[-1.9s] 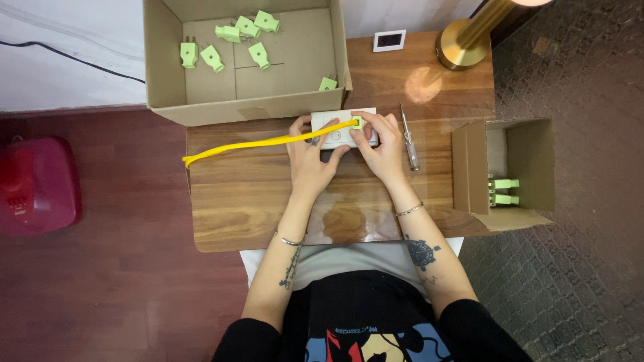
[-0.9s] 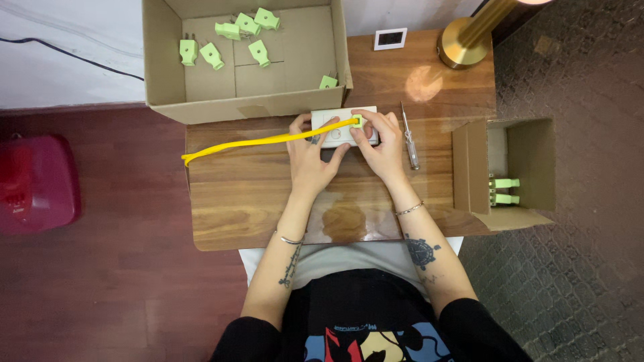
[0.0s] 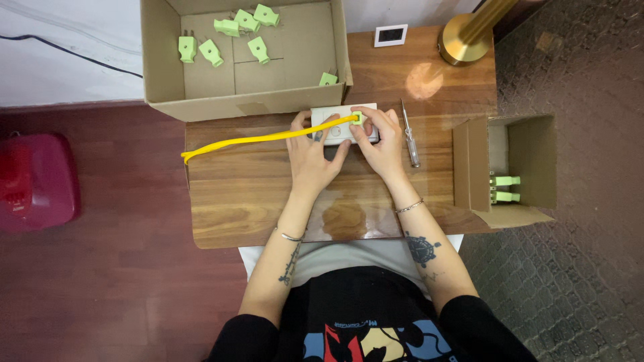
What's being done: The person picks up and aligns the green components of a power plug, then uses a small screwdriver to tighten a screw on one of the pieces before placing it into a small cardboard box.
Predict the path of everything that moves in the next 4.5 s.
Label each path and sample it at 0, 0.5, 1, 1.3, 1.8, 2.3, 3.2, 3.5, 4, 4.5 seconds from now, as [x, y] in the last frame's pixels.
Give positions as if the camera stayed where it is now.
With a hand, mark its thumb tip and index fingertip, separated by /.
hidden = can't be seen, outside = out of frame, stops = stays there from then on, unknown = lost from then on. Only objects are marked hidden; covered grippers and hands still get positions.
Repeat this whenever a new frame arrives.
left hand: [351, 141]/[338, 116] [350, 141]/[338, 116] [351, 142]/[340, 117] [351, 141]/[341, 115] [337, 138]/[328, 109] [332, 127]/[321, 108] stops

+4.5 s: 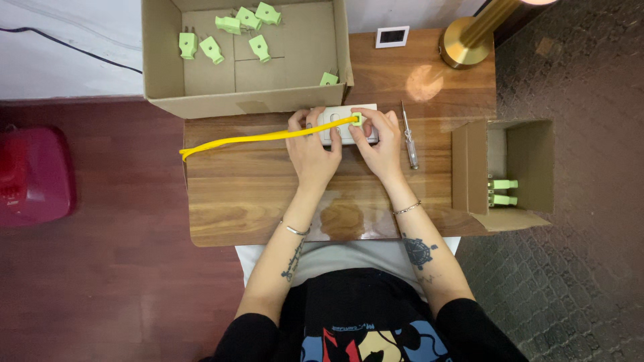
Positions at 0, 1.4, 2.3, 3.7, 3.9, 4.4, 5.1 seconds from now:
green plug with yellow cord: [357, 119] [357, 120] [356, 120] [362, 172] stops
left hand: [335, 130]/[324, 108] [351, 143]/[333, 113] [352, 144]/[334, 112] [354, 177]/[358, 167] [357, 177]/[355, 167] [361, 178]/[358, 163] [360, 177]/[358, 163]
right hand: [349, 126]/[353, 110] [348, 130]/[354, 108] [348, 128]/[352, 114] [360, 179]/[360, 163] [363, 177]/[361, 161] [404, 154]/[416, 140] [409, 149]/[423, 153]

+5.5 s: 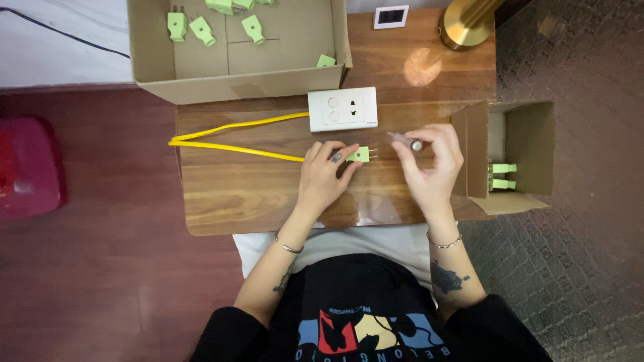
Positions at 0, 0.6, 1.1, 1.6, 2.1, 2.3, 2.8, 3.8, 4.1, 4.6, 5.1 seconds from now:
small clear-handled screwdriver: [404, 140] [380, 143] [377, 145] [375, 143] [373, 149] [373, 152] [366, 152] [370, 144] [375, 148] [372, 139] [371, 146]
right hand: [393, 140]/[409, 137] [369, 143]/[379, 139] [366, 143]/[375, 139] [362, 142]/[371, 138] [363, 148]/[361, 150] [382, 155]/[357, 138] [356, 157]/[363, 148] [374, 143]/[356, 135] [359, 152]/[370, 136] [370, 141]/[358, 131] [358, 153]/[366, 140]

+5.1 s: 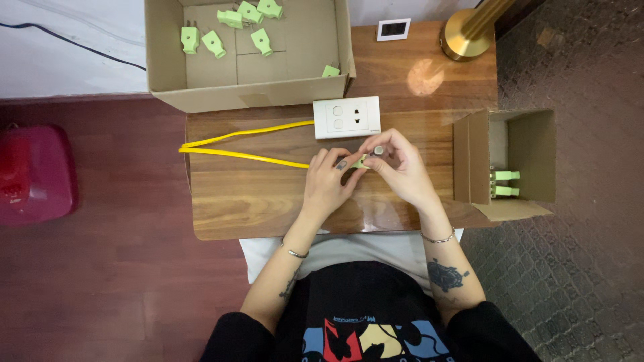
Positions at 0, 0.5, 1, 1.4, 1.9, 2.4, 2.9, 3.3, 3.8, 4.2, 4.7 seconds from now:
right hand: [362, 160]/[370, 147] [366, 156]/[368, 133] [364, 155]/[356, 146] [351, 164]/[361, 151] [371, 149]/[358, 136] [354, 163]/[365, 150] [358, 164]/[360, 137] [365, 158]/[361, 151] [355, 166]/[364, 152] [367, 158]/[355, 152] [358, 165]/[367, 151]

